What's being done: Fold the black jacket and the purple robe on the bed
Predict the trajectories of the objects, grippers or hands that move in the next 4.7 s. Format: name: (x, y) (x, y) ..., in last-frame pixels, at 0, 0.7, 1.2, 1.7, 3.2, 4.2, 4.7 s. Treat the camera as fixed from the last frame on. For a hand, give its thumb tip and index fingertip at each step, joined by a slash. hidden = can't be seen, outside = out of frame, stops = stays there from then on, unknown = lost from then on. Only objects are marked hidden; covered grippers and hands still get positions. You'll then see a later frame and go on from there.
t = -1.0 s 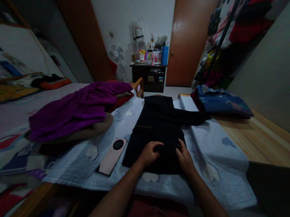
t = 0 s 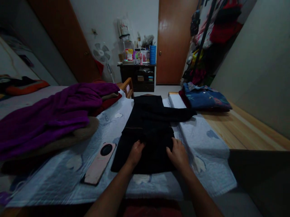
left hand: (147, 141)/(150, 139) (147, 145)/(148, 141) (146, 146)/(148, 141) (139, 124)/(140, 122) (138, 168)/(137, 148) (139, 156)/(143, 149) (138, 158)/(141, 154)
right hand: (169, 147)/(171, 138) (151, 152)/(151, 136) (153, 151)/(150, 138) (170, 148)/(170, 144) (148, 146)/(145, 144) (154, 115)/(154, 110) (134, 136)/(132, 129)

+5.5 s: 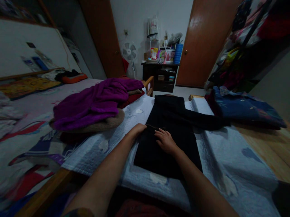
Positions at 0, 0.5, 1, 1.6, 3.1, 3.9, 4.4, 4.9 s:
left hand: (147, 128)/(146, 131) (144, 127)/(145, 128) (144, 130)/(145, 128) (141, 130)/(143, 130) (159, 160)/(159, 148) (159, 165)/(160, 152) (145, 159)/(151, 142) (156, 167)/(158, 152)
right hand: (158, 142)/(153, 136) (158, 142)/(154, 136) (158, 142)/(154, 136) (158, 142)/(154, 136) (169, 154)/(163, 148) (187, 144)/(183, 139) (189, 137)/(188, 134) (189, 138)/(188, 133)

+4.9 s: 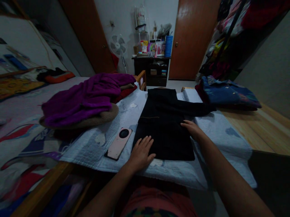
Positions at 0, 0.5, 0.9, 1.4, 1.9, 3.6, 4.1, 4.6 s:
left hand: (152, 152)/(153, 140) (149, 139)/(152, 135) (154, 143)/(157, 141) (155, 135)/(156, 136) (155, 118)/(153, 112) (152, 95)/(150, 94) (150, 93)/(148, 92) (156, 96)/(154, 95)
right hand: (180, 124)/(180, 121) (175, 145)/(169, 139) (169, 137)/(166, 137) (154, 128)/(152, 120) (163, 109)/(160, 109) (172, 99)/(173, 99) (173, 98)/(172, 99) (172, 101)/(171, 102)

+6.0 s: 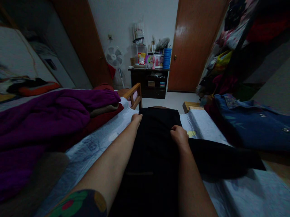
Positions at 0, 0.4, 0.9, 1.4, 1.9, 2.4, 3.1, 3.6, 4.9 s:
black jacket: (156, 157) (157, 157) (157, 157) (157, 159) (162, 166) (161, 165) (161, 166) (162, 173) (163, 178)
left hand: (142, 115)/(141, 117) (146, 114)/(145, 113) (151, 119)/(150, 118) (158, 125)/(152, 119) (157, 124)/(151, 119) (154, 123)/(151, 119) (160, 129)/(157, 122) (179, 165)/(185, 161) (161, 140)/(161, 133)
right hand: (173, 132)/(171, 130) (175, 132)/(172, 130) (178, 130)/(174, 129) (175, 135)/(171, 132) (241, 146)/(246, 142) (235, 153)/(233, 151) (279, 207)/(262, 191) (242, 161)/(239, 169) (232, 159)/(235, 167)

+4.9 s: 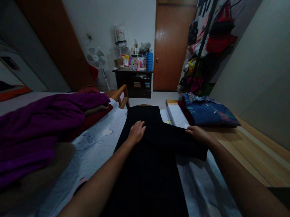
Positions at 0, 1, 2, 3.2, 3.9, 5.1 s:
left hand: (144, 127)/(145, 123) (137, 134)/(139, 129) (134, 138)/(137, 136) (134, 139)/(136, 137) (145, 123)/(145, 117) (143, 118)/(141, 114)
right hand: (185, 131)/(187, 135) (161, 141)/(159, 140) (168, 145)/(166, 141) (185, 153)/(184, 153) (184, 134)/(187, 133) (190, 139)/(190, 139)

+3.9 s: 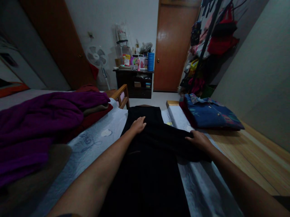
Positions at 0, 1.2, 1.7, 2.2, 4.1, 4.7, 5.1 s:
black jacket: (147, 149) (148, 148) (148, 148) (142, 152) (144, 146) (143, 148) (142, 151)
left hand: (146, 124)/(146, 118) (144, 119)/(142, 115) (144, 122)/(141, 116) unknown
right hand: (186, 137)/(189, 136) (193, 143)/(193, 142) (194, 140)/(192, 136) (160, 178)/(153, 153) (152, 143)/(147, 139) (149, 147)/(148, 139) (154, 142)/(151, 142)

